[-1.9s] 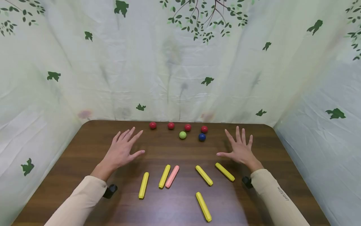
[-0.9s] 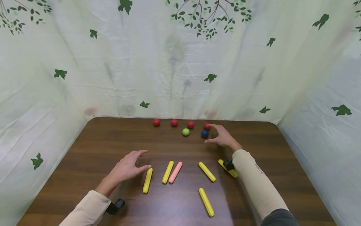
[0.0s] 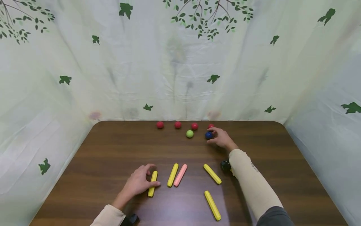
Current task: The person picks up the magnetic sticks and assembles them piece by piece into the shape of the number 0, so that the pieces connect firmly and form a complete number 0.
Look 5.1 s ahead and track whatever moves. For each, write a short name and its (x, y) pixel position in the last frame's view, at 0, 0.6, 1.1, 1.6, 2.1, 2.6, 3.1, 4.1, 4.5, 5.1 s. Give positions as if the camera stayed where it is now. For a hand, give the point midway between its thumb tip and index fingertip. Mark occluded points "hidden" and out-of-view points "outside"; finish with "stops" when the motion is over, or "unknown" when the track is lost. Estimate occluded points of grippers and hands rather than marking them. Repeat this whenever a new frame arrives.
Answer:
yellow magnetic stick: (153, 183) (150, 182) (150, 176) (157, 158) (166, 145) (174, 140) stops
blue magnetic ball: (209, 135) (209, 135) (210, 135) (210, 136) (209, 136) (210, 136) (210, 136) (199, 140) (191, 142) (188, 142)
left hand: (152, 175) (152, 177) (149, 177) (156, 158) (162, 145) (170, 141) stops
right hand: (201, 136) (202, 135) (203, 136) (203, 136) (203, 136) (203, 136) (203, 136) (193, 140) (185, 142) (183, 143)

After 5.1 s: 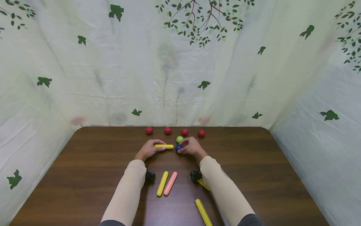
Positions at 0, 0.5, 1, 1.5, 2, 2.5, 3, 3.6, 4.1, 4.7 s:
red magnetic ball: (149, 131) (149, 131) (149, 131) (149, 131) (149, 131) (149, 131) (149, 131) (146, 133) (145, 142) (148, 149)
left hand: (160, 146) (160, 147) (160, 147) (160, 147) (157, 146) (145, 143) (143, 130) (143, 134) (143, 142) (144, 149)

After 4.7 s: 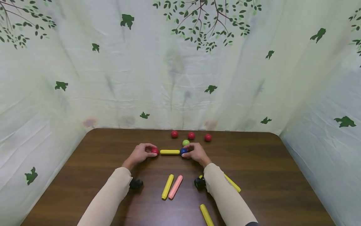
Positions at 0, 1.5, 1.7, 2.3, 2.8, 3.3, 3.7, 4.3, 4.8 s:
yellow magnetic stick: (168, 186) (168, 186) (168, 186) (167, 186) (164, 182) (153, 168) stops
left hand: (151, 151) (159, 173) (164, 178) (165, 182) (162, 177) (150, 164) stops

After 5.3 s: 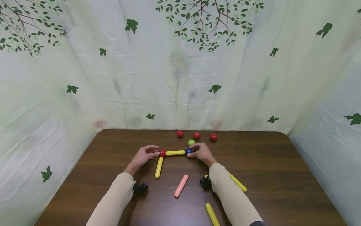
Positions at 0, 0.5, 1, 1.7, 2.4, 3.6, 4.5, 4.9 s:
red magnetic ball: (180, 134) (180, 134) (180, 134) (180, 134) (179, 134) (174, 144) (155, 177) (154, 181)
right hand: (183, 152) (183, 152) (183, 152) (184, 147) (173, 133) (167, 145) (149, 179) (148, 183)

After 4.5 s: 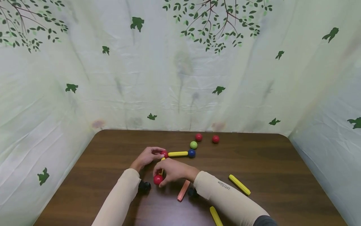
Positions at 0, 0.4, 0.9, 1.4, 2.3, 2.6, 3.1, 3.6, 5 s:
pink magnetic stick: (184, 190) (184, 190) (184, 190) (184, 190) (184, 190) (184, 190) (184, 190) (185, 190) (162, 201)
right hand: (152, 181) (151, 186) (152, 186) (153, 185) (155, 181) (166, 183) (178, 192) (178, 192) (156, 195)

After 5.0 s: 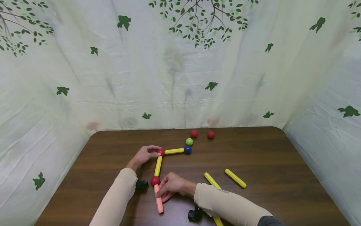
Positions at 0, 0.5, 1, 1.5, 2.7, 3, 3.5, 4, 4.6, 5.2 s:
right hand: (152, 193) (150, 195) (150, 195) (151, 196) (156, 188) (165, 170) (180, 145) (183, 142) (183, 143) (181, 144)

